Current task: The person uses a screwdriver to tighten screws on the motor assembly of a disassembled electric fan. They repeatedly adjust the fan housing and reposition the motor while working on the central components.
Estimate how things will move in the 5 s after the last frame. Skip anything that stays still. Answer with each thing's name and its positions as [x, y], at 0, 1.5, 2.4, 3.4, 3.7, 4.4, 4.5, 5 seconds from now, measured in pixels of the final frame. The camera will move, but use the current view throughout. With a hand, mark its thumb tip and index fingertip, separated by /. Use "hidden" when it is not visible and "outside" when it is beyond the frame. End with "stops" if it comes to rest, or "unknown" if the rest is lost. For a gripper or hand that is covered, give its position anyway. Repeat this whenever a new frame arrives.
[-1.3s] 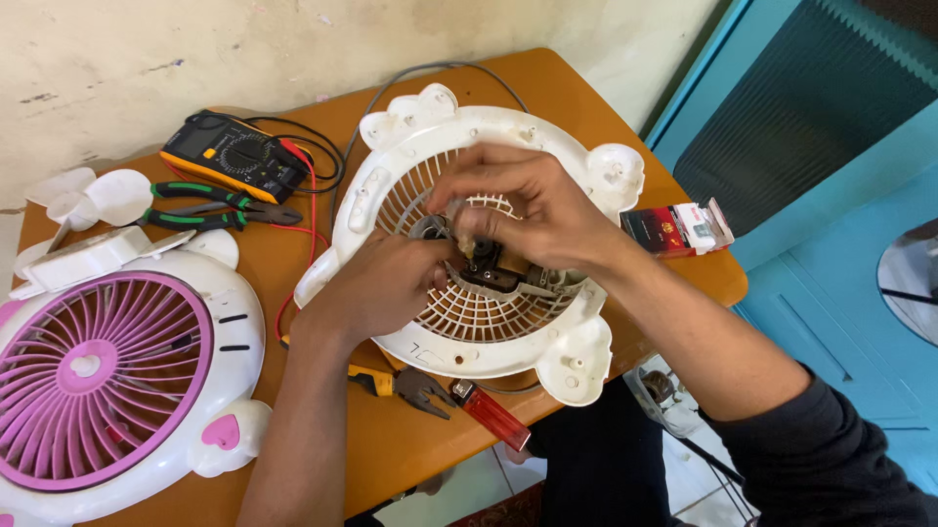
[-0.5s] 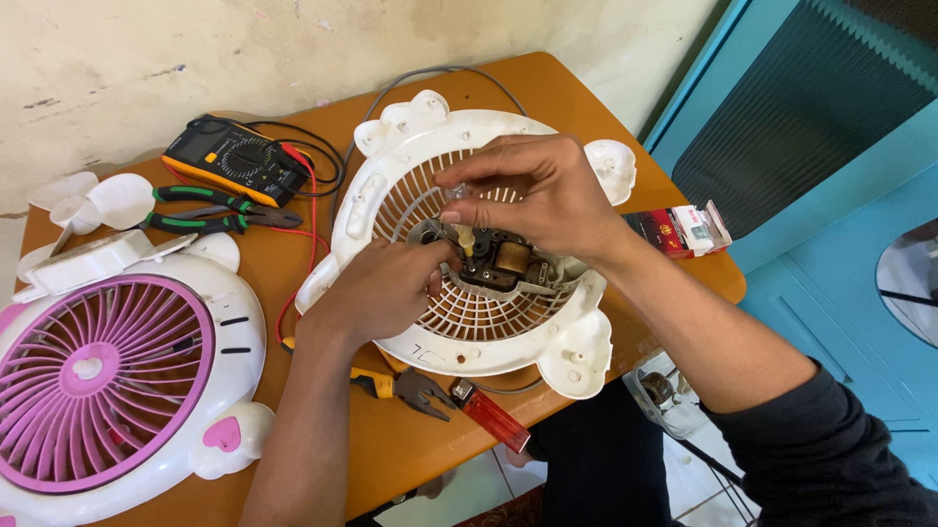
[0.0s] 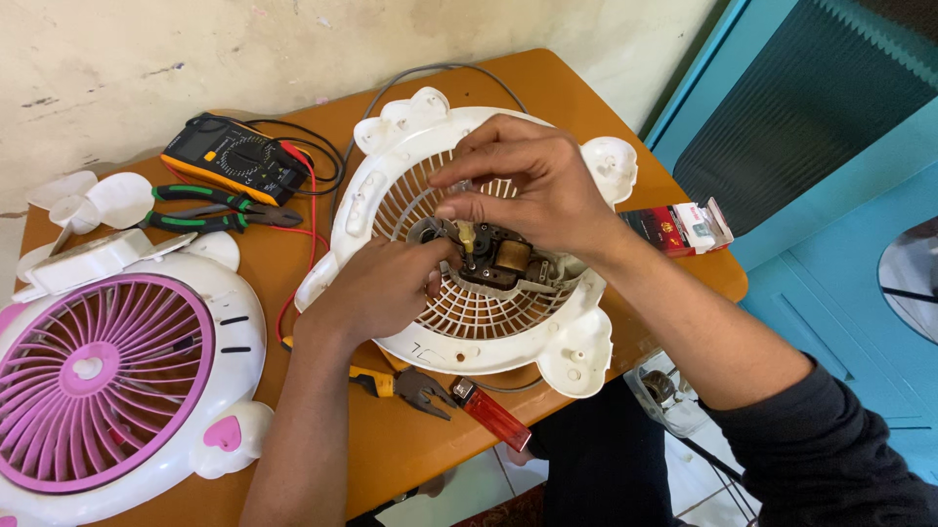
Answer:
clear and yellow screwdriver: [463, 222] [470, 210] [457, 219] [525, 148] [527, 150] [531, 147] [531, 150] [528, 156]
left hand: [429, 283]/[449, 267] [425, 279]/[452, 266] [450, 277]/[454, 241] [490, 253]/[457, 254] [478, 245]/[451, 261] [471, 262]/[455, 253] [479, 255]/[450, 260] [477, 230]/[427, 259]
right hand: [449, 215]/[438, 180] [466, 207]/[455, 162] [453, 211]/[434, 162] [540, 95]/[556, 57] [549, 91]/[562, 59] [553, 95]/[567, 62] [552, 96]/[566, 63] [550, 97]/[559, 70]

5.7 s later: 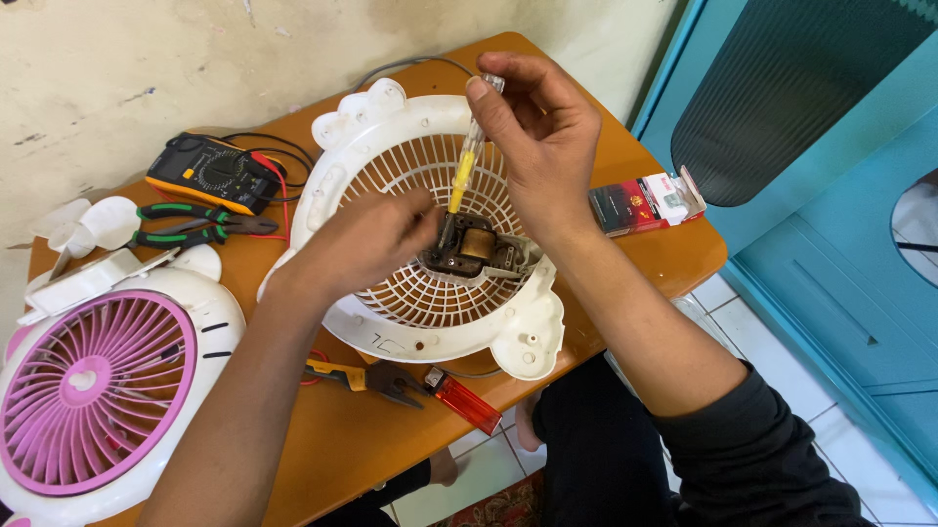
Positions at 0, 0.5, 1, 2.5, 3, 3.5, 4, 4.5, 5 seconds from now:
clear and yellow screwdriver: [467, 158] [482, 203] [481, 209] [780, 341] [610, 230] [403, 109] [367, 122] [362, 132] [388, 160]
left hand: [431, 227]/[421, 226] [407, 193]/[400, 217] [428, 299]/[422, 284] [682, 381]/[685, 383] [484, 286]/[509, 240] [400, 222]/[392, 205] [386, 227]/[371, 179] [385, 231]/[375, 190] [411, 234]/[409, 208]
right hand: [479, 91]/[484, 64] [461, 121]/[449, 116] [452, 133]/[445, 132] [732, 322]/[715, 304] [645, 148]/[578, 166] [405, 86]/[399, 44] [380, 97]/[366, 52] [367, 112]/[355, 65] [407, 162]/[380, 101]

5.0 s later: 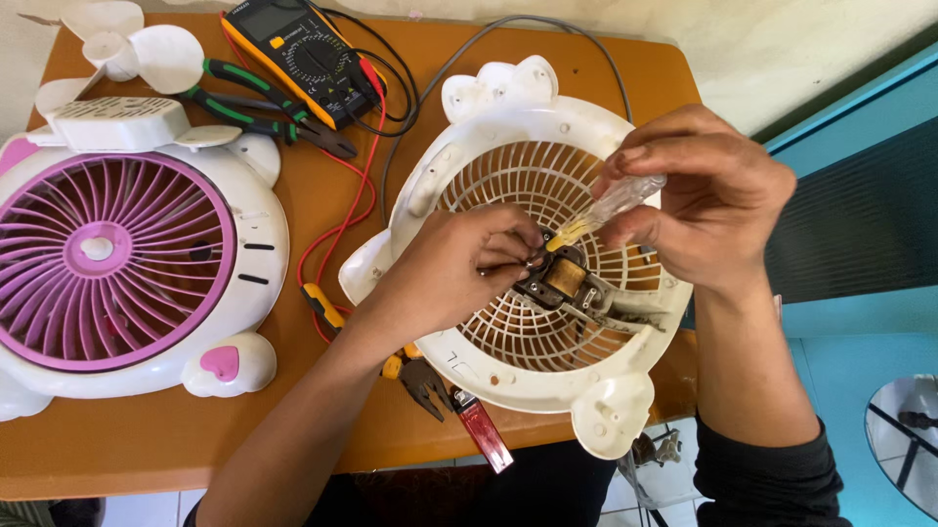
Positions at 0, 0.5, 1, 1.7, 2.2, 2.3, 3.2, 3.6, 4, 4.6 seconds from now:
clear and yellow screwdriver: [589, 218] [566, 249] [569, 251] [564, 249] [574, 247] [559, 259] [561, 255] [551, 257] [593, 270] [596, 285]
left hand: [527, 271]/[539, 242] [535, 278]/[546, 255] [538, 281]/[551, 252] [529, 281]/[545, 252] [525, 280]/[536, 267] [517, 280]/[532, 261] [514, 304]/[532, 258] [512, 299]/[533, 263] [506, 300]/[542, 258] [395, 239]/[407, 220]
right hand: [609, 231]/[627, 150] [573, 258]/[578, 207] [572, 261]/[578, 213] [572, 257]/[576, 208] [576, 247]/[611, 239] [560, 252]/[599, 239] [556, 269]/[576, 251] [557, 259]/[594, 240] [586, 283]/[628, 259] [614, 309]/[615, 286]

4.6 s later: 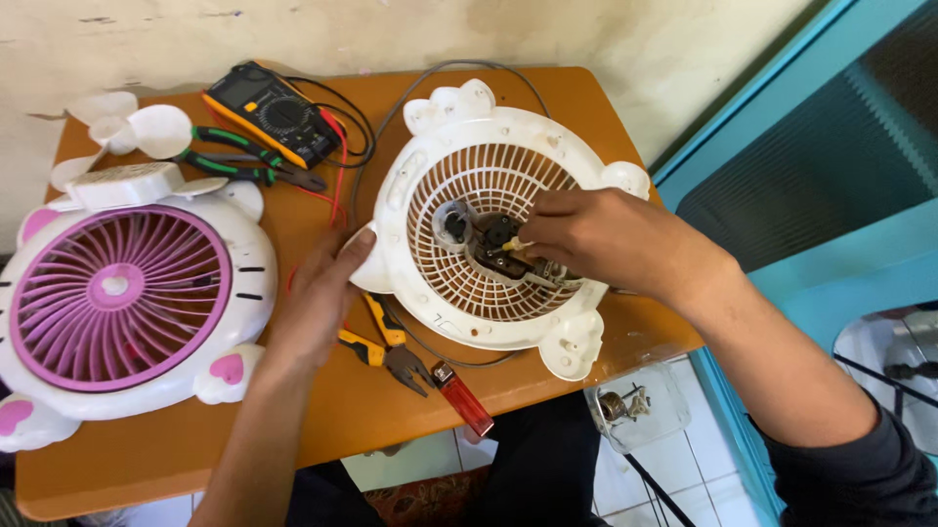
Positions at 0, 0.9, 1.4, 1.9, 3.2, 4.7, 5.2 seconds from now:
white fan housing with motor: [495, 230] [508, 171] [514, 150] [522, 159] [503, 159] [500, 159] [498, 150]
clear and yellow screwdriver: [519, 243] [510, 220] [498, 220] [502, 212] [487, 196] [487, 185] [486, 193]
left hand: [362, 238]/[372, 227] [430, 258]/[432, 183] [431, 190]/[423, 140] [430, 192]/[437, 156] [425, 197]/[428, 134] [418, 199]/[420, 138] [418, 197]/[417, 131]
right hand: [535, 258]/[534, 242] [523, 256]/[525, 222] [491, 236]/[507, 214] [501, 213]/[509, 217] [506, 221]/[503, 208] [489, 186]/[502, 199] [504, 218]/[506, 191]

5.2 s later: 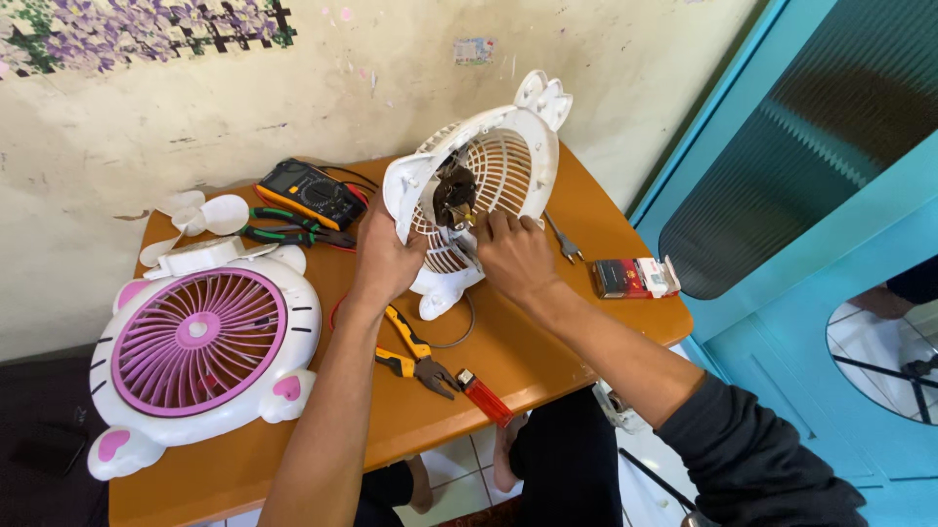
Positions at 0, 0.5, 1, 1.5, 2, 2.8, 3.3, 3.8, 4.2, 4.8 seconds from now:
right hand: [488, 242]/[487, 220] [479, 233]/[488, 219] [468, 224]/[478, 234] [469, 221]/[477, 232] [489, 240]/[483, 217] [463, 241]/[475, 236] [468, 231]/[477, 223] [462, 218]/[464, 229] [481, 243]/[477, 220] [467, 226]/[475, 216]

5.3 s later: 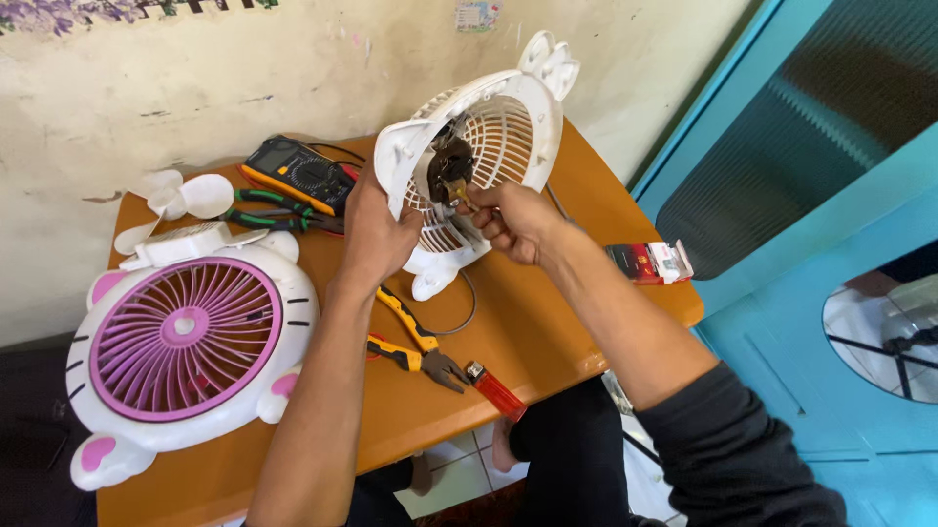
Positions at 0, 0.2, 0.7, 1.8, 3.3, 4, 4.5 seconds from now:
clear and yellow screwdriver: [469, 201] [470, 195] [463, 186] [464, 189] [518, 236] [510, 246] [492, 261]
left hand: [414, 203]/[405, 142] [412, 201]/[405, 140] [415, 195]/[405, 147] [414, 199]/[405, 139] [385, 210]/[327, 175] [459, 260]/[448, 274] [450, 263]/[441, 285]
right hand: [472, 190]/[471, 200] [472, 209]/[482, 202] [468, 187]/[473, 203] [462, 194]/[485, 188] [508, 237]/[513, 225] [507, 255]/[505, 236] [498, 274]/[489, 254]

